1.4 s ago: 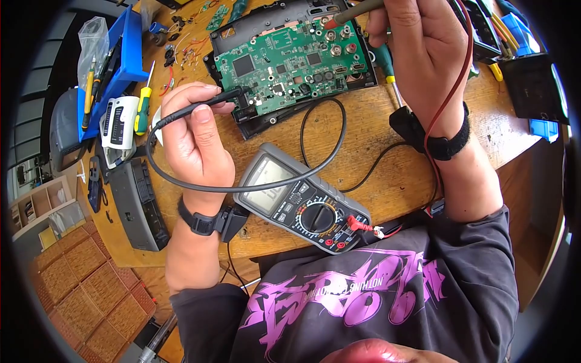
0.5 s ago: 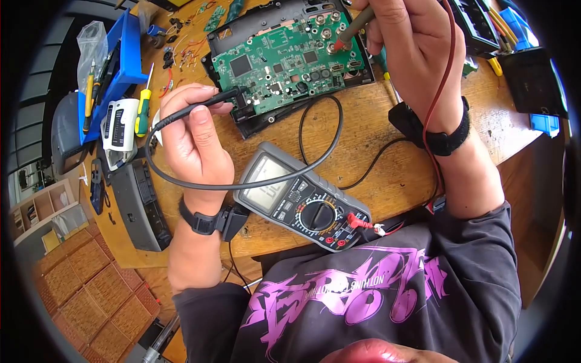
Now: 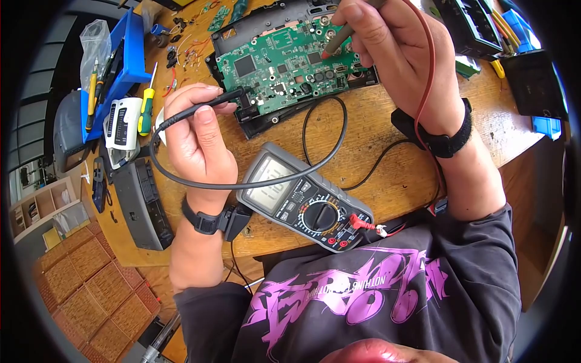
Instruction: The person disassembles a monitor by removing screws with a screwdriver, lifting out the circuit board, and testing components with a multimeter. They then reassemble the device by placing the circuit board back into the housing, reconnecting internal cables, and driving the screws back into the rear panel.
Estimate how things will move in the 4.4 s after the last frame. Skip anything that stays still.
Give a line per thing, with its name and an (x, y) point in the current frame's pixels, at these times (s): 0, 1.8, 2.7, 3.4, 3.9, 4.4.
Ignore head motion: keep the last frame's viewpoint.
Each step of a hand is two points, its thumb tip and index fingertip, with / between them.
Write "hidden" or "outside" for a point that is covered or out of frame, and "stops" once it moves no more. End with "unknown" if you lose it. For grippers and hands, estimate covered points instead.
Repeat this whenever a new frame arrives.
right hand: (344, 10)/(346, 21) (342, 16)/(346, 25) (337, 26)/(331, 27) (335, 25)/(327, 28) (334, 25)/(326, 24) (331, 27)/(331, 25)

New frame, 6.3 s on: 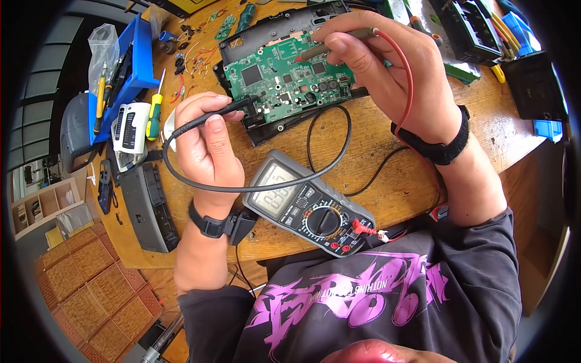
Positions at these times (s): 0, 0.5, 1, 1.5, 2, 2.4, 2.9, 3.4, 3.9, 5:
red-tipped test probe with red lead: (332, 45) (333, 45) (312, 77) (293, 126) (278, 161) (282, 188) (296, 197) (309, 206) (310, 250) (348, 269)
black test probe with black lead: hidden (216, 113) (216, 118) (248, 144) (259, 158) (274, 191) (290, 201) (304, 209) (310, 247) (359, 265)
right hand: (330, 45)/(329, 36) (339, 39)/(325, 33) (321, 100)/(310, 77) (325, 158)/(296, 139) (341, 144)/(293, 150) (299, 226)/(283, 139) (298, 234)/(291, 170) (322, 225)/(339, 203) (361, 276)/(366, 272) (374, 304)/(394, 297)

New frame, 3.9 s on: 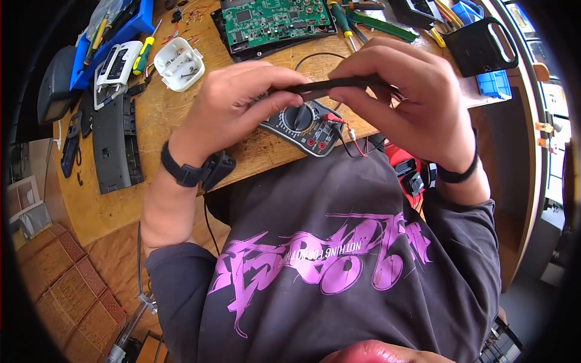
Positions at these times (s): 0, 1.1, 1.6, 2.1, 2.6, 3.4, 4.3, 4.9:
grey digital multimeter: (290, 113) (284, 111) (285, 109) (285, 109) (284, 113) (285, 110) hidden (523, 85)
red-tipped test probe with red lead: (295, 92) (328, 127) (329, 130) (332, 133) (332, 140) hidden hidden hidden
black test probe with black lead: (295, 88) (337, 122) (336, 126) (338, 130) (327, 134) hidden hidden hidden
left hand: (290, 96)/(301, 79) (319, 141)/(324, 121) (321, 147)/(340, 120) (321, 145)/(334, 123) (313, 147)/(323, 129) (240, 57)/(259, 52) (243, 50)/(257, 56) (263, 33)/(269, 42)
right hand: (344, 93)/(347, 76) (362, 150)/(378, 138) (354, 147)/(371, 134) (356, 151)/(367, 132) (387, 214)/(406, 200) (315, 149)/(322, 92) unknown

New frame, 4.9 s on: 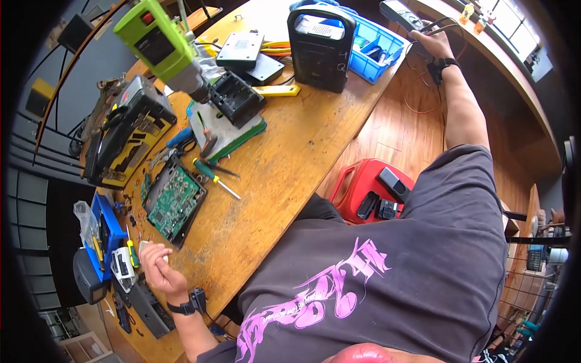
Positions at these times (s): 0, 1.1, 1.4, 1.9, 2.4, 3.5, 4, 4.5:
white paint marker: hidden hidden hidden hidden hidden (290, 28) (178, 235) (179, 230)
white marker cap: hidden hidden hidden hidden hidden outside (170, 245) (170, 247)
left hand: (158, 257)/(167, 253) (171, 250)/(179, 249) (168, 255)/(176, 254) (170, 261)/(177, 261) (164, 265)/(171, 264) (159, 254)/(164, 256) (180, 254)/(161, 240) (175, 249)/(164, 244)
right hand: (411, 31)/(414, 26) (414, 58)/(418, 59) (391, 38)/(392, 34) (384, 53)/(382, 47) (379, 52)/(382, 54) (272, 6)/(263, 0) (182, 239)/(170, 226) (191, 226)/(182, 216)

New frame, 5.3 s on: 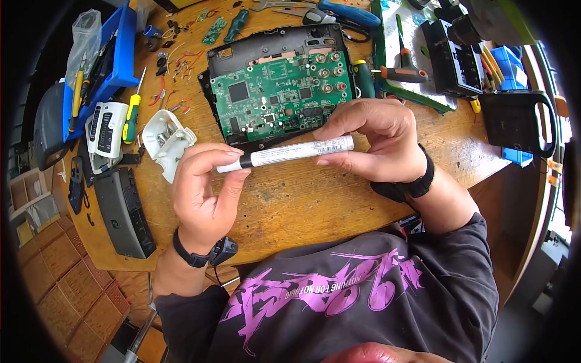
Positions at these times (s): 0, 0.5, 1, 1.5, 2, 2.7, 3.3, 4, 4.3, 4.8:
white paint marker: (287, 153) (283, 153) (286, 157) (284, 159) (281, 164) (287, 165) (289, 165) (303, 172) (309, 182) (369, 123)
white marker cap: (229, 165) (224, 164) (226, 170) (223, 171) (225, 176) (231, 177) (231, 179) (255, 186) (260, 194) (250, 180)
left hand: (247, 170)/(231, 156) (239, 168)/(225, 157) (241, 171)/(225, 164) (241, 173)/(224, 163) (245, 176)/(224, 169) (251, 180)/(230, 162) (256, 178)/(232, 164) (274, 197)/(266, 172) (275, 204)/(265, 182) (213, 170)/(219, 158)
right hand: (322, 160)/(321, 140) (322, 159)/(321, 139) (325, 160)/(323, 141) (325, 164)/(323, 145) (324, 173)/(322, 147) (322, 172)/(319, 150) (320, 173)/(316, 152) (317, 182)/(313, 163) (323, 191)/(315, 171) (397, 135)/(390, 111)

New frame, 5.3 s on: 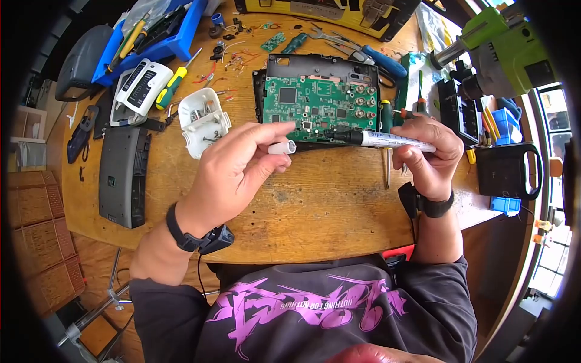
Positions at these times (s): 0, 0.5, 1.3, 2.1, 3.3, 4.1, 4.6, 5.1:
white paint marker: (383, 140) (366, 157) (344, 168) (358, 176) hidden hidden hidden hidden
white marker cap: (281, 148) (290, 160) (298, 171) (320, 187) hidden hidden hidden hidden
left hand: (283, 158)/(289, 126) (290, 169)/(291, 149) (299, 176)/(303, 160) (295, 175)/(292, 161) (286, 156)/(276, 166) (285, 161)/(271, 169) (286, 158)/(273, 166) (280, 154)/(265, 161)
right hand: (395, 146)/(394, 132) (375, 167)/(378, 150) (357, 176)/(357, 161) (410, 204)/(412, 180) (513, 195)/(511, 192) (520, 200)/(519, 191) (518, 184)/(518, 181) (516, 172)/(517, 170)

